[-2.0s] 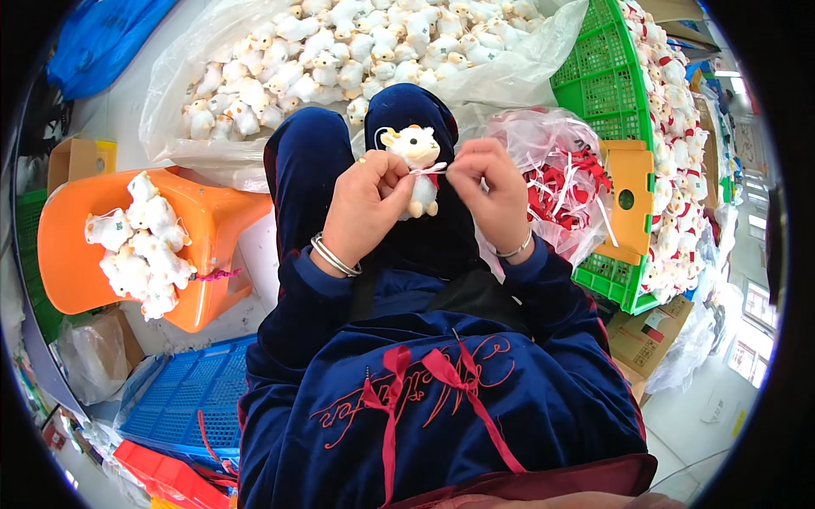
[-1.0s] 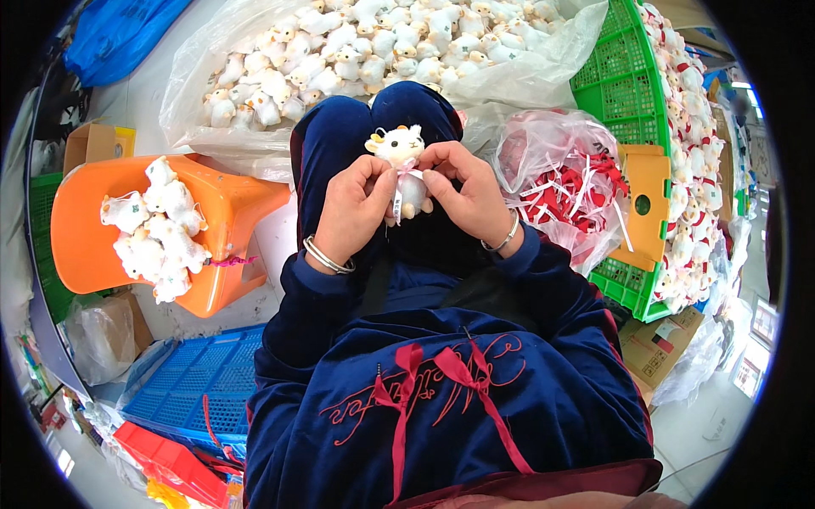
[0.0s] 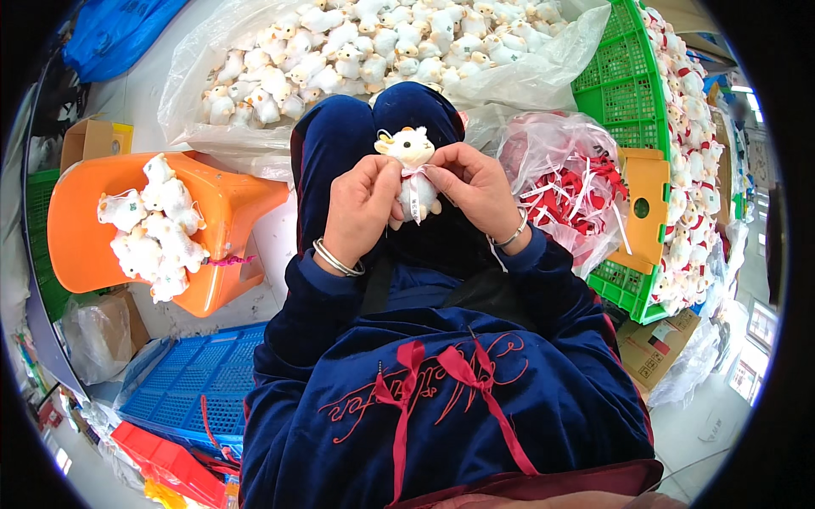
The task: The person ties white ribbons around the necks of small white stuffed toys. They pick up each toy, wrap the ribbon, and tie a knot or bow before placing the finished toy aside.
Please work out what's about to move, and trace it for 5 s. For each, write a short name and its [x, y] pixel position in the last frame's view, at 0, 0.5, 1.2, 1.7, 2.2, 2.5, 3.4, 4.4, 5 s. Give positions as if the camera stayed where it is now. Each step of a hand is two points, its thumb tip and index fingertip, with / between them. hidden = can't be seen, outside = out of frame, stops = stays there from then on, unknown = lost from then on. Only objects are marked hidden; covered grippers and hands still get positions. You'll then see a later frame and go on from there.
small white plush sheep: [411, 169] [411, 169] [411, 171] [409, 171] [410, 170] [410, 173] [412, 179] [417, 185] [393, 173]
red cape with white ribbon ties: [413, 173] [414, 174] [414, 176] [413, 176] [412, 174] [412, 178] [418, 191] [422, 201] [397, 181]
left hand: [399, 168]/[402, 177] [401, 170]/[403, 180] [404, 173]/[403, 179] [404, 171]/[404, 177] [400, 172]/[402, 178] [398, 178]/[399, 184] [407, 203]/[397, 199] [415, 212]/[405, 209] [385, 184]/[381, 187]
right hand: [429, 172]/[427, 167] [427, 174]/[425, 174] [428, 176]/[426, 175] [426, 175]/[423, 175] [427, 173]/[421, 173] [431, 166]/[424, 176] [436, 178]/[441, 180] [439, 186]/[434, 187] [408, 164]/[409, 173]

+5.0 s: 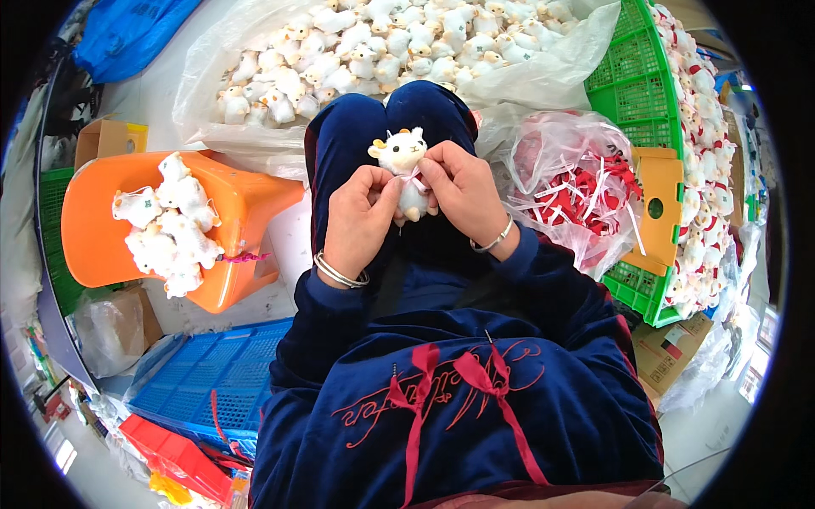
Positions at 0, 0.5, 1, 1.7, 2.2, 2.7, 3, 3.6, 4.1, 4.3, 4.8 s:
small white plush sheep: [406, 171] [402, 170] [403, 172] [408, 170] [394, 162] [642, 101] hidden hidden hidden hidden hidden
small white plush sheep: [136, 206] [136, 206] [136, 206] [136, 206] [136, 206] [136, 206] [136, 206] [136, 206] [140, 202] [145, 201] [107, 206]
red cape with white ribbon ties: [410, 179] [411, 177] [412, 181] [410, 175] [394, 167] [645, 101] hidden hidden hidden hidden hidden
left hand: [398, 182]/[395, 185] [398, 174]/[392, 183] [402, 177]/[394, 185] [391, 168]/[393, 177] [369, 177]/[374, 174] [363, 167]/[375, 156] [361, 166]/[373, 164] [207, 223]/[216, 220] [149, 204]/[136, 218] [152, 182]/[133, 209] [102, 196]/[98, 197]
right hand: [422, 162]/[422, 171] [422, 154]/[418, 168] [419, 160]/[419, 172] [423, 160]/[426, 171] [393, 212]/[408, 160] [637, 113]/[621, 90] [566, 155]/[557, 150] [581, 175]/[589, 162] [590, 171]/[588, 173] [595, 168]/[597, 170] [656, 159]/[655, 157]

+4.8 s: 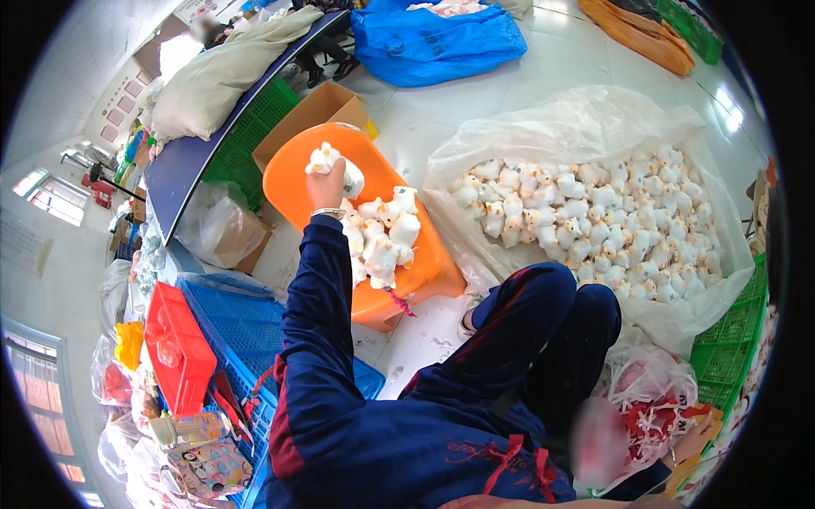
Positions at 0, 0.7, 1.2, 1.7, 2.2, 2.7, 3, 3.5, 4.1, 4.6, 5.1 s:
small white plush sheep: [336, 169] [540, 390] [540, 390] [540, 390] [540, 390] [536, 397] [545, 403] [530, 394] [525, 387] [524, 386] [534, 393]
red cape with white ribbon ties: hidden [624, 321] [545, 307] [556, 303] [562, 306] [559, 320] [546, 385] [554, 390] [545, 389] [541, 387] [506, 384]
red cape with white ribbon ties: hidden [606, 364] [566, 360] stops
left hand: [340, 160]/[334, 155] [553, 315]/[573, 287] [555, 307]/[550, 311] [553, 321]/[548, 309] [549, 312]/[547, 312] [541, 336]/[547, 327] [532, 387]/[542, 380] [529, 410]/[537, 388] [524, 395]/[529, 382] [523, 395]/[523, 378] [521, 397]/[513, 392]
right hand: [709, 417]/[709, 415] [649, 324]/[639, 325] [613, 300]/[600, 305] [603, 334]/[607, 330] [567, 381]/[578, 365] [532, 420]/[541, 399] [542, 407]/[560, 400] [595, 376]/[597, 356] [545, 396]/[548, 394] [538, 400]/[537, 395] [545, 402]/[544, 391]

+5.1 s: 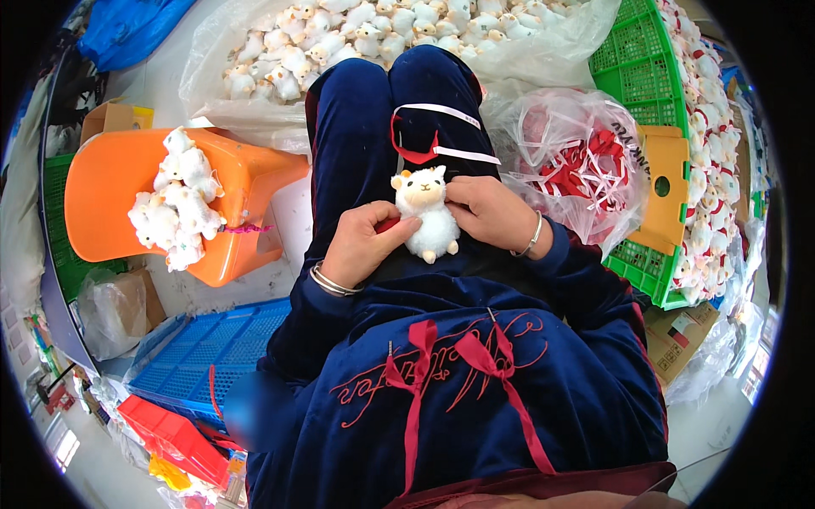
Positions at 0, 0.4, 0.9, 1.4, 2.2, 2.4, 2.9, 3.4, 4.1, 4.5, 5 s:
small white plush sheep: [427, 213] [430, 214] [437, 212] [440, 207] [442, 203] [441, 202] [446, 202] stops
red cape with white ribbon ties: [388, 224] [393, 224] [401, 221] [407, 215] [410, 201] [417, 203] [434, 185] [454, 181] [458, 189] [450, 192] [445, 192]
left hand: [416, 226]/[406, 225] [416, 231]/[399, 228] [426, 223]/[406, 222] [421, 218]/[419, 216] [431, 205]/[425, 208] [432, 207]/[428, 203] [447, 191]/[446, 184] [454, 192]/[453, 190] [445, 197]/[445, 185] [439, 186]/[443, 176] [442, 191]/[446, 184]
right hand: [448, 213]/[438, 203] [456, 213]/[460, 208] [460, 214]/[463, 205] [455, 204]/[458, 203] [457, 207]/[457, 196] [456, 206]/[456, 197] [451, 201]/[447, 193] [481, 146]/[470, 130] [463, 175]/[461, 173] [465, 204]/[466, 198] [452, 199]/[460, 187]

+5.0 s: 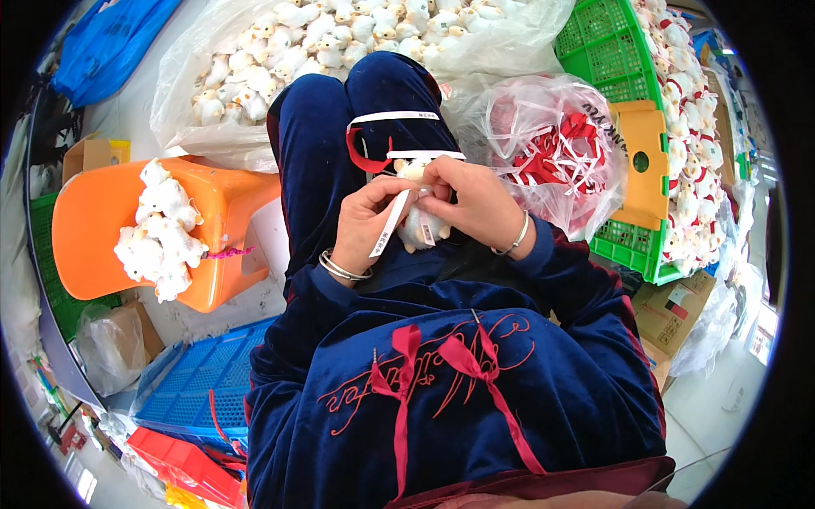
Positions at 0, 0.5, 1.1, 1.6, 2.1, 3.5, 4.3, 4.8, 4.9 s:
red cape with white ribbon ties: [415, 196] [423, 202] [433, 206] [430, 205] [426, 208] [434, 205] [424, 200] stops
left hand: [412, 196]/[416, 188] [420, 211]/[420, 203] [413, 218]/[410, 211] [414, 216]/[411, 208] [417, 221]/[416, 212] [415, 218]/[412, 209] [414, 222]/[409, 214] [403, 222]/[400, 215] [403, 217]/[403, 209]
right hand: [422, 202]/[430, 190] [432, 207]/[428, 195] [451, 191]/[450, 180] [445, 208]/[442, 197] [436, 207]/[443, 202] [492, 140]/[497, 120] [435, 196]/[454, 191] [438, 195]/[475, 192] [435, 197]/[474, 194]

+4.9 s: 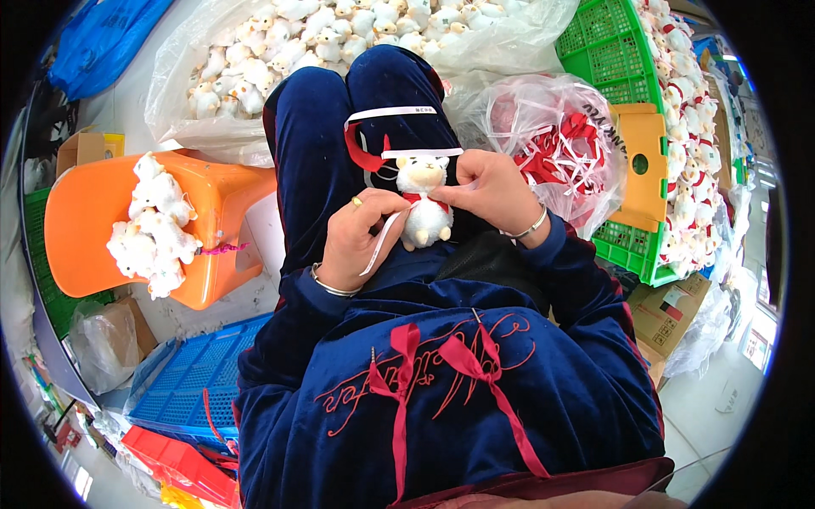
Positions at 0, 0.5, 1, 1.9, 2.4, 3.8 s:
red cape with white ribbon ties: [423, 200] [433, 208] [426, 203] [446, 198] stops
left hand: [402, 215]/[402, 206] [411, 219]/[424, 213] [419, 216]/[419, 213] [437, 206]/[437, 203] [434, 215]/[432, 206] [434, 206]/[436, 198]
right hand: [435, 194]/[474, 192] [439, 220]/[453, 202] [433, 217]/[437, 206] [448, 197]/[445, 196] [448, 208]/[456, 198] [456, 194]/[456, 194]

